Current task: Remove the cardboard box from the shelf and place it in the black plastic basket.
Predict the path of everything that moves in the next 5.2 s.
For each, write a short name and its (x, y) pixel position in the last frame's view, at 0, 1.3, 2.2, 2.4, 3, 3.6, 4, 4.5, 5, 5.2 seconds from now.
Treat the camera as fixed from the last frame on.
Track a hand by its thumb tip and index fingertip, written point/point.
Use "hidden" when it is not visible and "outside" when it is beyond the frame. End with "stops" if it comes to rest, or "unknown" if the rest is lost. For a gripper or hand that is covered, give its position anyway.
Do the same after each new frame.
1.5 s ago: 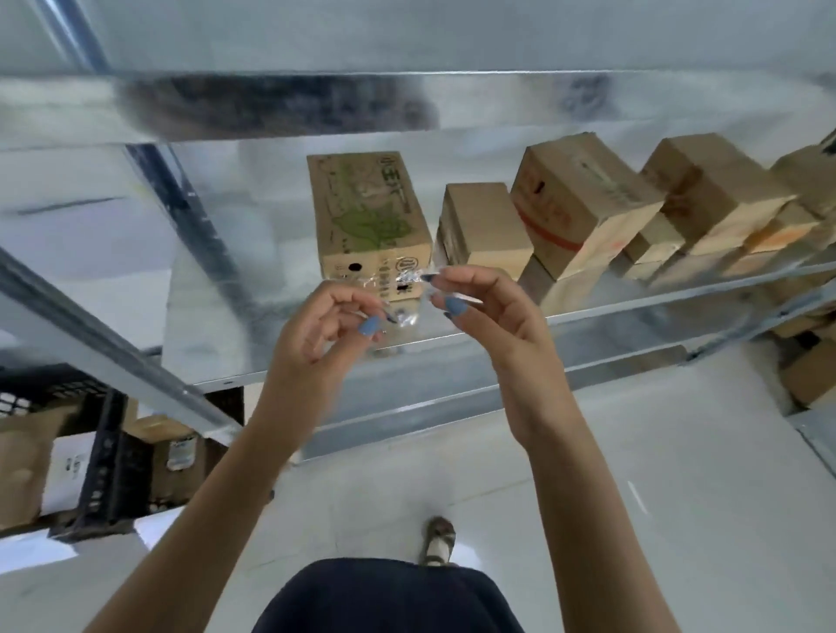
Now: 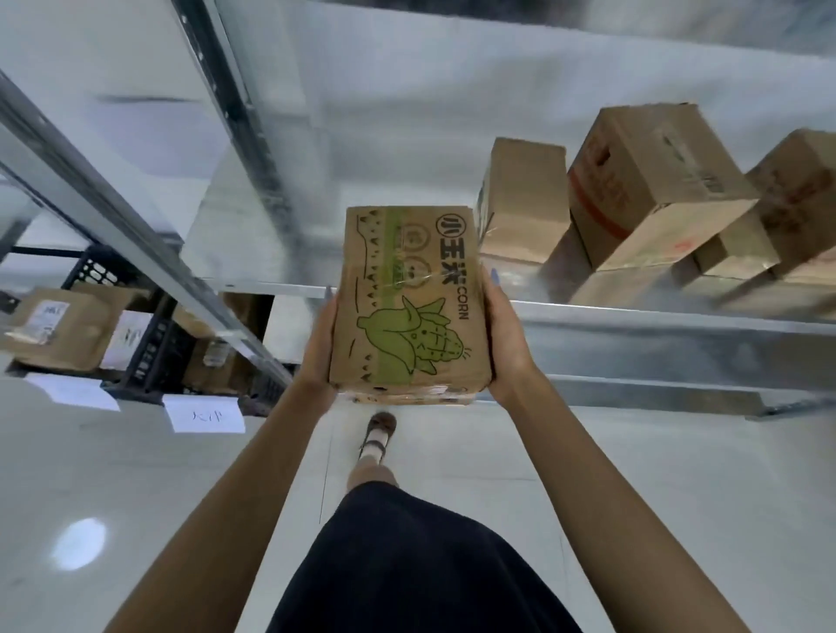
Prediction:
cardboard box with green corn print: (410, 300) (442, 411) (480, 408) (481, 398) (461, 386) (159, 461) outside outside (52, 308) (79, 326)
left hand: (345, 285)/(390, 290) (352, 403)/(417, 422) (401, 373)/(409, 337) (349, 346)/(433, 335) (385, 369)/(400, 341) (43, 476)/(102, 432) outside outside (3, 283)/(23, 277) (43, 300)/(64, 304)
right hand: (486, 275)/(446, 285) (558, 372)/(494, 357) (597, 361)/(520, 358) (583, 377)/(528, 344) (572, 371)/(502, 354) (258, 414)/(195, 435) outside (6, 297)/outside (95, 301)/(78, 310) (108, 318)/(96, 327)

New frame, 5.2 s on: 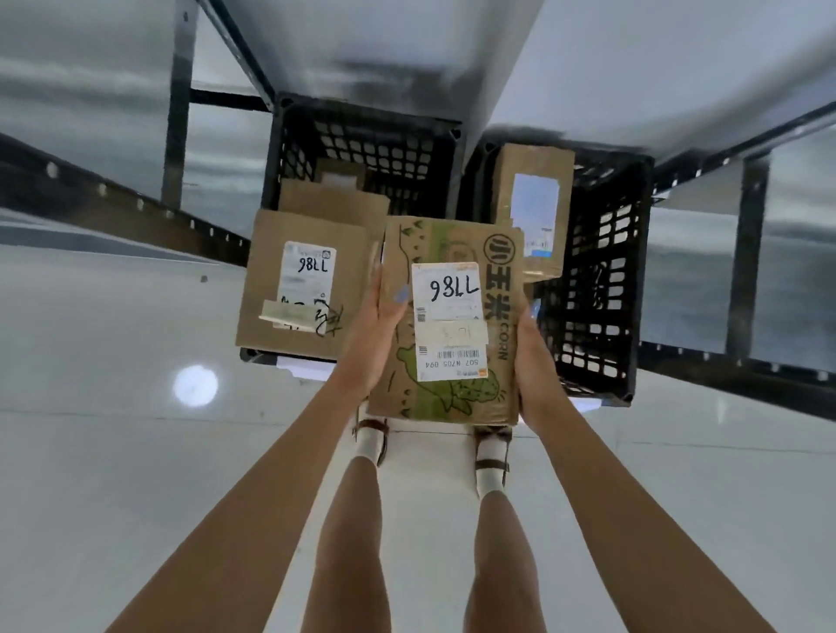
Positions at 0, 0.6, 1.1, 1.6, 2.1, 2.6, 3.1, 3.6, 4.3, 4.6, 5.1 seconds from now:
cardboard box with green corn print: (448, 320) (394, 291) (387, 285) stops
left hand: (418, 288)/(401, 269) (348, 264)/(330, 240) (356, 273)/(350, 248) (736, 520)/(770, 414) unknown
right hand: (516, 313)/(473, 321) (444, 283)/(442, 278) (439, 281)/(460, 245) outside unknown

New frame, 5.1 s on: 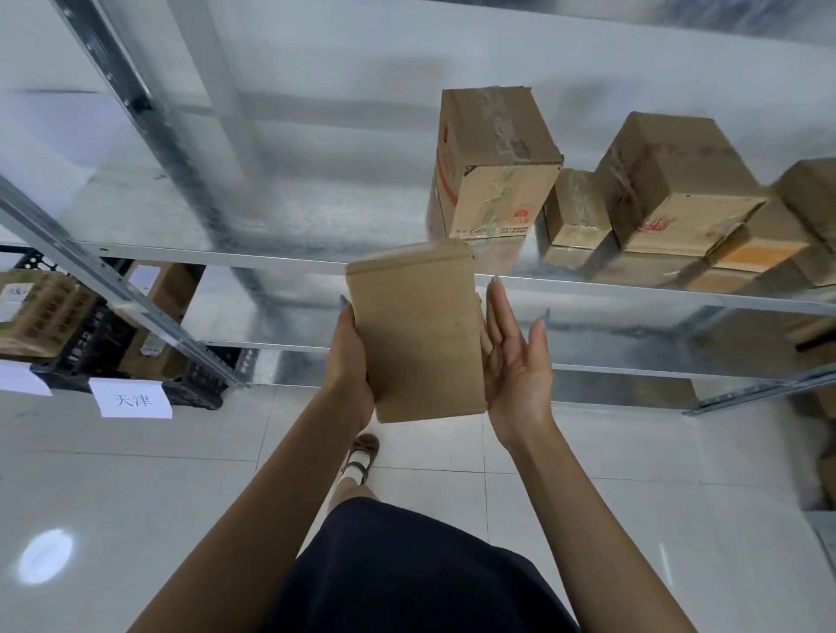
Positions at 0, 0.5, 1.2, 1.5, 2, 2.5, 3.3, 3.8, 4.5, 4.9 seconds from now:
small plain cardboard box with white label: (418, 333) (441, 313) (423, 346) (438, 317) (402, 320) (87, 371) outside outside (8, 236) (18, 241)
left hand: (352, 291)/(393, 302) (372, 296)/(394, 278) (367, 271)/(413, 289) (380, 264)/(404, 244) (342, 264)/(357, 251) outside outside outside outside/(9, 224) (9, 227)/(24, 235)
right hand: (526, 314)/(481, 292) (523, 297)/(474, 283) (489, 263)/(430, 287) (498, 277)/(455, 286) (457, 276)/(412, 286) (53, 318)/(126, 306) outside outside (23, 215)/(44, 220) (31, 229)/(54, 227)

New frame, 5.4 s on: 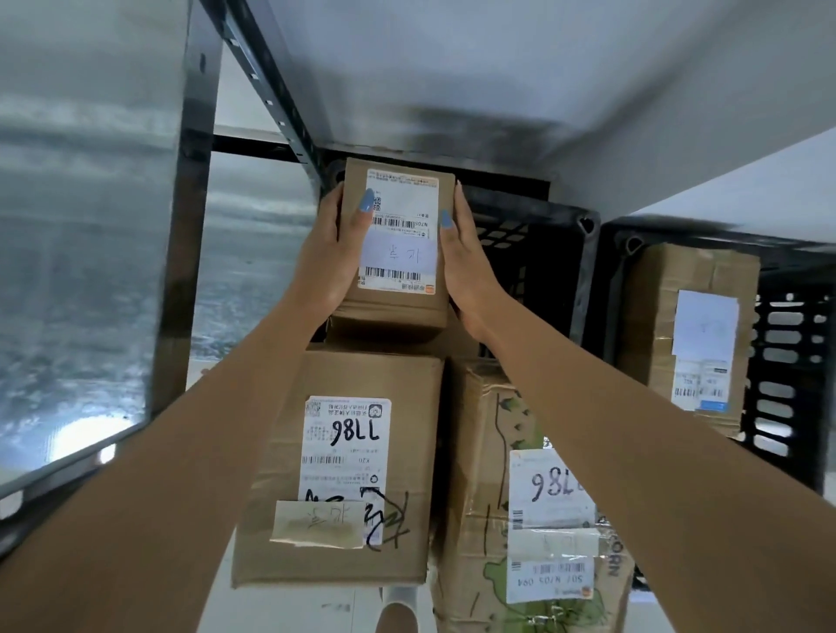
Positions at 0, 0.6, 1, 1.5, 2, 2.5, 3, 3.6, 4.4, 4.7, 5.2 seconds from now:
left hand: (367, 199)/(356, 182) (449, 239)/(451, 204) unknown
right hand: (443, 219)/(461, 188) (515, 255)/(510, 212) unknown

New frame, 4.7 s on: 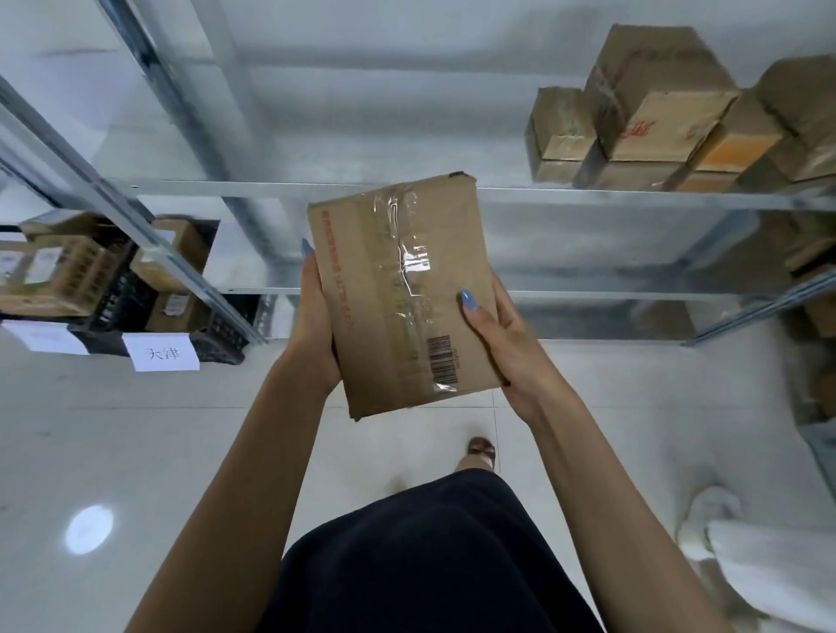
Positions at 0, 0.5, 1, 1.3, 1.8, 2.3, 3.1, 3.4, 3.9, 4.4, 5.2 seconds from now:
taped cardboard box with red stripe: (406, 295) (431, 301) (446, 281) (424, 311) (442, 300) (421, 293) (217, 319) (91, 332) outside outside (6, 154)
left hand: (312, 242)/(383, 259) (330, 287)/(393, 303) (327, 284)/(377, 265) (333, 261)/(384, 301) (372, 284)/(370, 279) (340, 274)/(390, 278) (112, 335)/(150, 328) outside/(13, 329) outside outside outside
right hand: (457, 296)/(463, 256) (515, 268)/(457, 280) (497, 306)/(482, 304) (519, 294)/(492, 292) (532, 255)/(466, 268) (472, 300)/(465, 251) (234, 300)/(240, 271) (83, 296)/(98, 288) outside outside (6, 142)/(27, 143)

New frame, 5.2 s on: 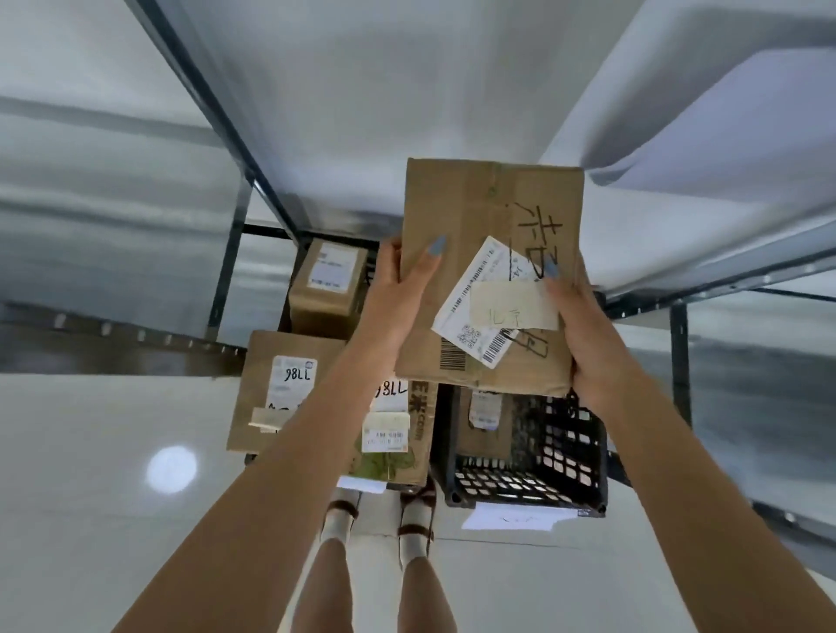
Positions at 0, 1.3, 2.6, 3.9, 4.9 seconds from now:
taped cardboard box with red stripe: (490, 277) (400, 286) (483, 417) hidden hidden
left hand: (442, 242)/(424, 236) (377, 267)/(369, 262) (555, 576)/outside unknown
right hand: (539, 273)/(536, 250) (428, 285)/(436, 271) (619, 544)/(660, 535) unknown

